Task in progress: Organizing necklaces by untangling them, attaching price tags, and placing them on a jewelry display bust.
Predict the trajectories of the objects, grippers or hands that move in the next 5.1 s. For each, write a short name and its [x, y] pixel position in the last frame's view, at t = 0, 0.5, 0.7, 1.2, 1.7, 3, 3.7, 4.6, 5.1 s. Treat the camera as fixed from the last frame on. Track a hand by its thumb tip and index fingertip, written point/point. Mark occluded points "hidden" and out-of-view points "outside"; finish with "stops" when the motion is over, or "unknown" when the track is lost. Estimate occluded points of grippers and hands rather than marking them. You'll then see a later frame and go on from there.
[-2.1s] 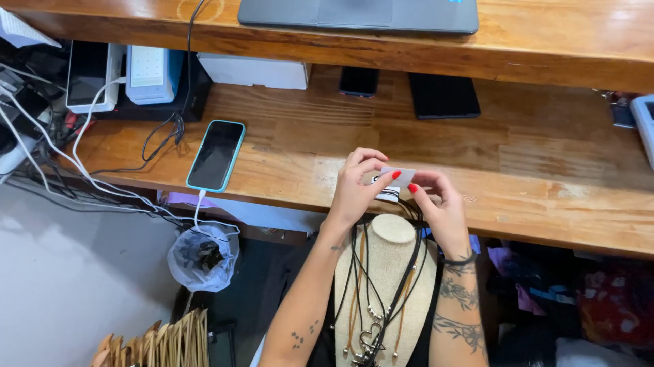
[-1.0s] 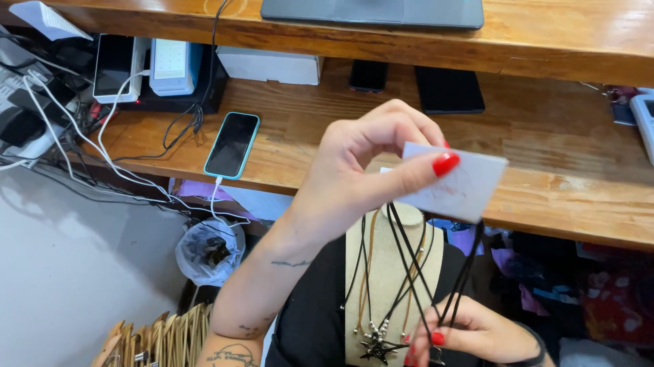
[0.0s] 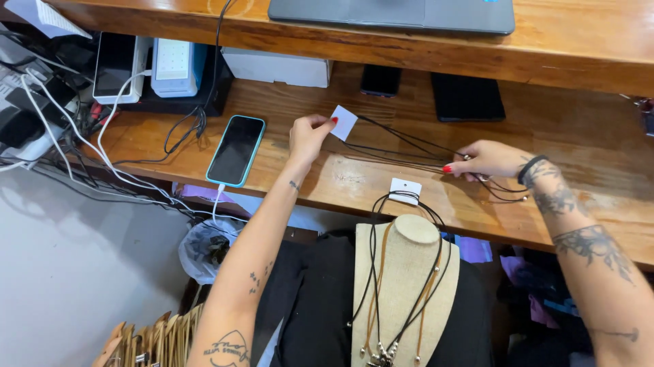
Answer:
black cord necklace with heart pendant: [409, 151] [396, 146] [395, 146] [392, 145] [408, 149] stops
black cord necklace with starfish pendant: [399, 280] [399, 280] [399, 280] [399, 280] [399, 280] [399, 280] [403, 277] [405, 278] [416, 282]
left hand: [338, 119]/[334, 121] [334, 120]/[328, 126] [333, 118]/[326, 123] [327, 113]/[317, 118] [348, 126]/[341, 126] [394, 206]/[393, 182] [395, 202]/[393, 187] [397, 202]/[384, 191] [392, 180]/[382, 188]
right hand: [449, 170]/[456, 176] [429, 172]/[440, 167] [428, 173]/[438, 166] [430, 169]/[437, 143] [444, 194]/[445, 178] [440, 186]/[433, 181] [419, 202]/[427, 180] [418, 200]/[424, 191] [459, 198]/[467, 192]

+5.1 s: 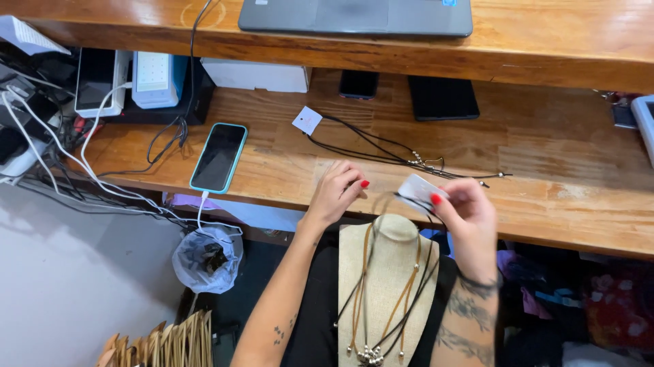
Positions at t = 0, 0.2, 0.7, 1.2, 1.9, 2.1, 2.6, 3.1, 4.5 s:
black cord necklace with starfish pendant: [393, 280] [399, 301] [379, 354] [409, 318] [413, 201] [418, 185] [422, 190] [417, 179] [415, 165]
left hand: [370, 182]/[362, 190] [364, 178]/[360, 191] [323, 288]/[407, 310] outside [320, 205]/[292, 225] [340, 183]/[306, 195] [364, 189]/[346, 191] [369, 170]/[359, 167] [403, 220]/[397, 223]
right hand: [432, 196]/[439, 190] [460, 233]/[472, 234] [423, 336]/[431, 324] [491, 268]/[501, 269] [546, 208]/[551, 215] [531, 194]/[539, 202] [526, 194]/[534, 199] [513, 196]/[533, 191] [537, 166]/[536, 160]

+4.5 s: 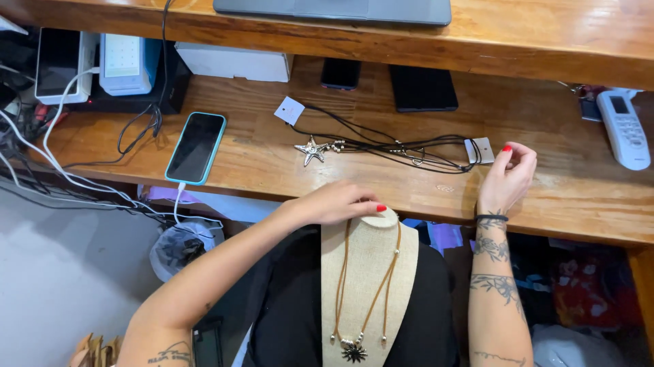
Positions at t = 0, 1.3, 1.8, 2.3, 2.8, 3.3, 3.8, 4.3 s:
brown cord necklace with sun pendant: [365, 283] [361, 314] [369, 305] [372, 229] [368, 177] [355, 181] [351, 177] [351, 177]
left hand: [381, 206]/[376, 210] [404, 248]/[403, 252] [404, 271]/[419, 276] [316, 153]/[329, 155] [292, 150]/[301, 143] [282, 156]/[291, 153] [261, 140]/[269, 138] [256, 143]/[257, 131]
right hand: [509, 153]/[508, 148] [502, 152]/[502, 148] [394, 352]/[338, 315] [420, 294]/[411, 302] [435, 193]/[422, 195] [430, 192]/[419, 189] [495, 168]/[486, 188] [517, 166]/[503, 197]

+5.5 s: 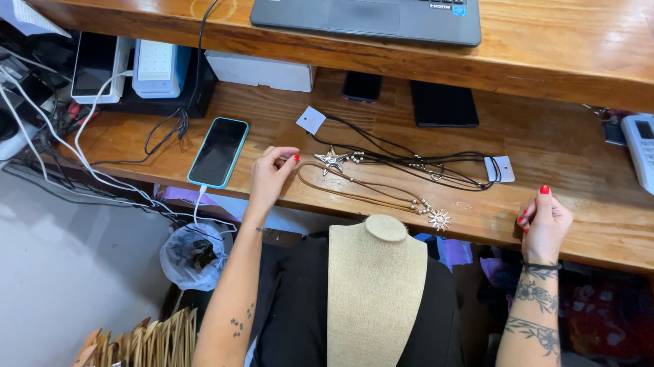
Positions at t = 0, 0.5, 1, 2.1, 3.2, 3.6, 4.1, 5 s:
brown cord necklace with sun pendant: [373, 191] [373, 191] [373, 192] [394, 204] outside [369, 306] [370, 296] [370, 298]
left hand: [296, 158]/[299, 154] [296, 159]/[300, 154] [315, 159]/[306, 152] [413, 171]/[416, 163] outside [362, 229]/[371, 218] [368, 216]/[372, 213] [317, 166]/[327, 173]
right hand: [545, 188]/[528, 218] [546, 187]/[527, 218] [544, 188]/[527, 218] [400, 182]/[405, 163] outside [410, 245]/[407, 250] [401, 226]/[401, 211] [499, 175]/[513, 177]

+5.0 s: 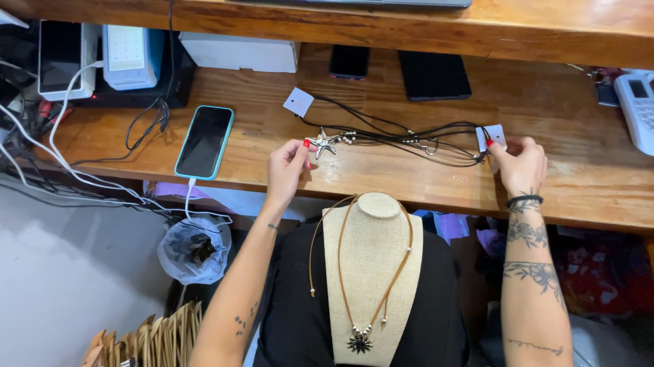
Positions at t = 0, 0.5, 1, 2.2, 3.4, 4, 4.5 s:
black cord necklace with heart pendant: [370, 123] [370, 123] [370, 123] [370, 123] [382, 131] [461, 155] [567, 206]
black cord necklace with starfish pendant: [407, 141] [399, 134] [349, 100] [373, 252] [373, 268] stops
left hand: [306, 144]/[317, 151] [305, 143]/[317, 146] [372, 132]/[381, 126] [365, 323]/[373, 298] [303, 105]/[277, 101] [492, 132]/[481, 125] [593, 240]/[615, 236]
right hand: [492, 141]/[507, 141] [474, 82]/[479, 87] outside/[445, 13] [380, 149]/[366, 152] [477, 189]/[462, 177] [491, 129]/[516, 100] outside

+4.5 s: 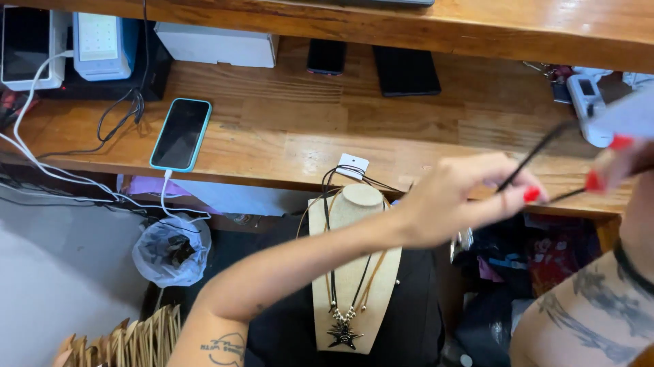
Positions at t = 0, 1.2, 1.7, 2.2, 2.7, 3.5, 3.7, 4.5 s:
black cord necklace with heart pendant: [516, 183] [353, 242] [349, 239] stops
left hand: [525, 198]/[543, 195] [361, 305]/[366, 285] [328, 328]/[337, 307] [264, 193]/[285, 196] [317, 158]/[327, 158] [325, 162]/[332, 160] [328, 164]/[331, 158] [343, 169]/[346, 171]
right hand: [620, 193]/[600, 196] [362, 149]/[365, 152] [374, 148]/[380, 137] [477, 171]/[454, 178] [462, 174]/[429, 196] [403, 158]/[394, 160] [391, 160]/[387, 156] [376, 171]/[379, 154]

